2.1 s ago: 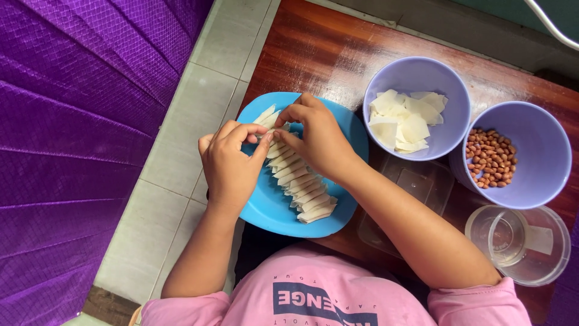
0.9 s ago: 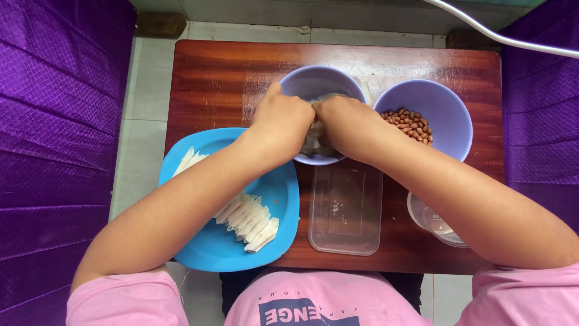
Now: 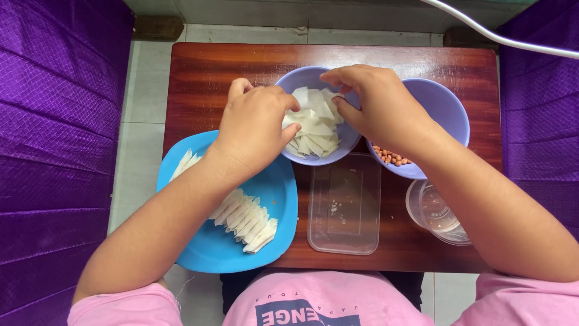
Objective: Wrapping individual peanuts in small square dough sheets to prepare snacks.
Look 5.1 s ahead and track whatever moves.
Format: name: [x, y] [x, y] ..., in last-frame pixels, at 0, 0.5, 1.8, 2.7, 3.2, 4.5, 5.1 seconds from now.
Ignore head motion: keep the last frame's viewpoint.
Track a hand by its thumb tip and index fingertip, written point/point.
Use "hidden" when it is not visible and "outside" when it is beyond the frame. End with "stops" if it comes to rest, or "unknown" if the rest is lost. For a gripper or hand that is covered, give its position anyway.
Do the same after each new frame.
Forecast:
white dough wrapper: [299, 118] hidden [307, 117] [349, 217] [348, 219] [354, 235] [346, 218]
left hand: [292, 127]/[294, 113] [300, 121]/[307, 109] [295, 119]/[302, 106] [334, 218]/[347, 175] [338, 207]/[360, 192] [348, 236]/[356, 226] [338, 232]/[337, 219]
right hand: [339, 102]/[329, 81] [346, 121]/[340, 107] [324, 126]/[324, 115] [364, 232]/[363, 209] [352, 237]/[355, 212] [357, 245]/[359, 234] [351, 225]/[351, 211]

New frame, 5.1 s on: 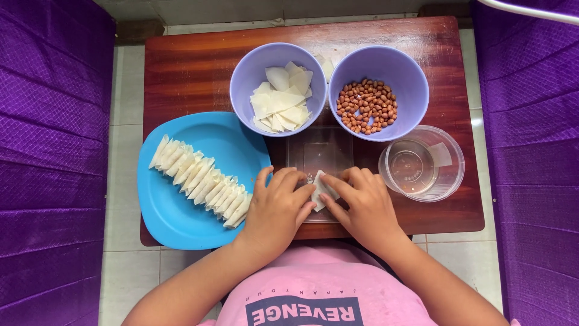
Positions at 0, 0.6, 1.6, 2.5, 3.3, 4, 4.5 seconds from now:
white dough wrapper: [322, 189] [318, 174] stops
left hand: [313, 202]/[312, 189] [315, 204]/[314, 178] [346, 96]/[348, 97] [351, 98]/[352, 95] [315, 205]/[315, 193] [319, 201]/[318, 199] [319, 199]/[318, 199]
right hand: [325, 194]/[323, 180] [321, 187]/[318, 169] [375, 107]/[369, 104] [366, 107]/[370, 95] [331, 195]/[332, 192] [323, 195]/[326, 193] [328, 200]/[325, 194]

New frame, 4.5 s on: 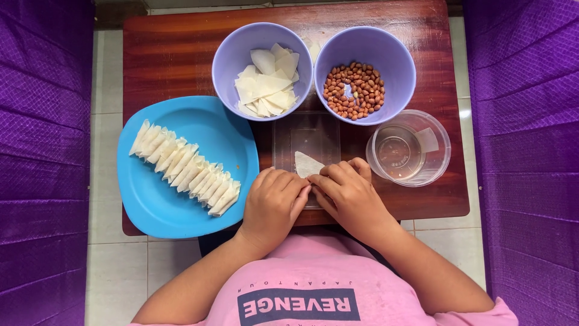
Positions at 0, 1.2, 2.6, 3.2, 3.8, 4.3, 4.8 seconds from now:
left hand: [307, 186]/[306, 185] [303, 187]/[302, 186] [303, 186]/[300, 181] [303, 183]/[299, 179] [300, 180]/[298, 174] [299, 179]/[297, 170] [301, 181]/[300, 168]
right hand: [316, 187]/[313, 181] [312, 183]/[313, 181] [311, 180]/[313, 178] [310, 177]/[311, 176] [308, 174]/[310, 172] [307, 179]/[308, 173] [307, 173]/[311, 171]

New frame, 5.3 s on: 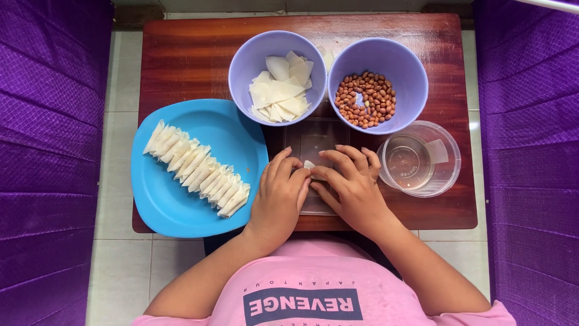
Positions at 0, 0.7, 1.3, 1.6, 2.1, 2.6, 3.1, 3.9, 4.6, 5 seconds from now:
white dough wrapper: [308, 168] [306, 166] [311, 171] [315, 183] [316, 188] [325, 189] [323, 189] [314, 188] stops
left hand: [307, 180]/[306, 175] [306, 179]/[306, 172] [309, 181]/[308, 174] [321, 199]/[322, 192] [318, 201]/[321, 192] stops
right hand: [314, 182]/[316, 173] [314, 172]/[316, 169] [315, 177]/[320, 173] [323, 192]/[323, 187] [325, 194]/[324, 187] [401, 178]/[408, 171] [398, 186]/[404, 169] [329, 187]/[321, 187] [325, 185]/[316, 184] [328, 189]/[316, 183]

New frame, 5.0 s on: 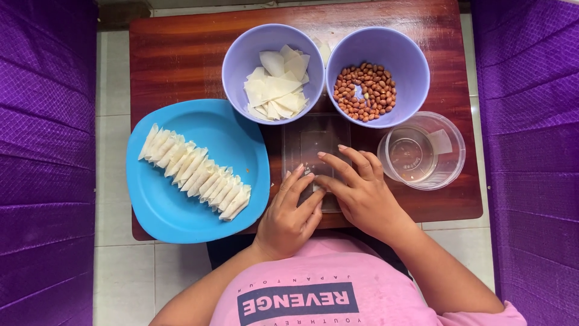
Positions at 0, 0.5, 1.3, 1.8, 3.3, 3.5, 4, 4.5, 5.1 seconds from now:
white dough wrapper: [318, 188] [319, 182] [321, 182] [324, 180] [338, 199] [334, 201] [330, 202] [318, 206] [271, 217]
left hand: [319, 199]/[325, 190] [322, 198]/[324, 189] [319, 182]/[315, 180] [319, 182]/[317, 176] [333, 206]/[337, 202] [334, 209]/[336, 204] [334, 211]/[337, 204] [323, 214]/[327, 204] [268, 225]/[264, 212]
right hand: [331, 185]/[319, 181] [329, 191]/[325, 185] [328, 185]/[328, 180] [327, 184]/[327, 177] [340, 201]/[337, 190] [341, 202]/[339, 196] [340, 203]/[335, 197] [332, 208]/[326, 205] [274, 222]/[265, 216]

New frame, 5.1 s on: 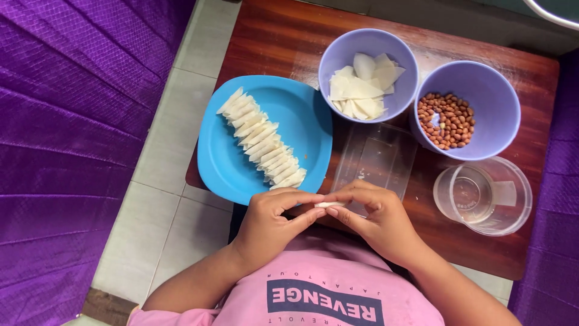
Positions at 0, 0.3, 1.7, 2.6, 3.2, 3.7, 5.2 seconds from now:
white dough wrapper: [328, 205] [310, 191] [245, 109] hidden hidden hidden hidden
white dough wrapper: hidden hidden hidden hidden [371, 77] [377, 150] [376, 189]
left hand: [324, 211]/[324, 198] [301, 198]/[300, 186] [243, 117]/[239, 108] [343, 88]/[344, 89] [359, 71]/[357, 75] [376, 148]/[385, 125] [369, 189]/[370, 182]
right hand: [329, 211]/[322, 202] [306, 199]/[301, 190] [257, 115]/[250, 106] [374, 106]/[376, 94] [389, 74]/[384, 66] [389, 163]/[387, 137] [392, 195]/[393, 184]

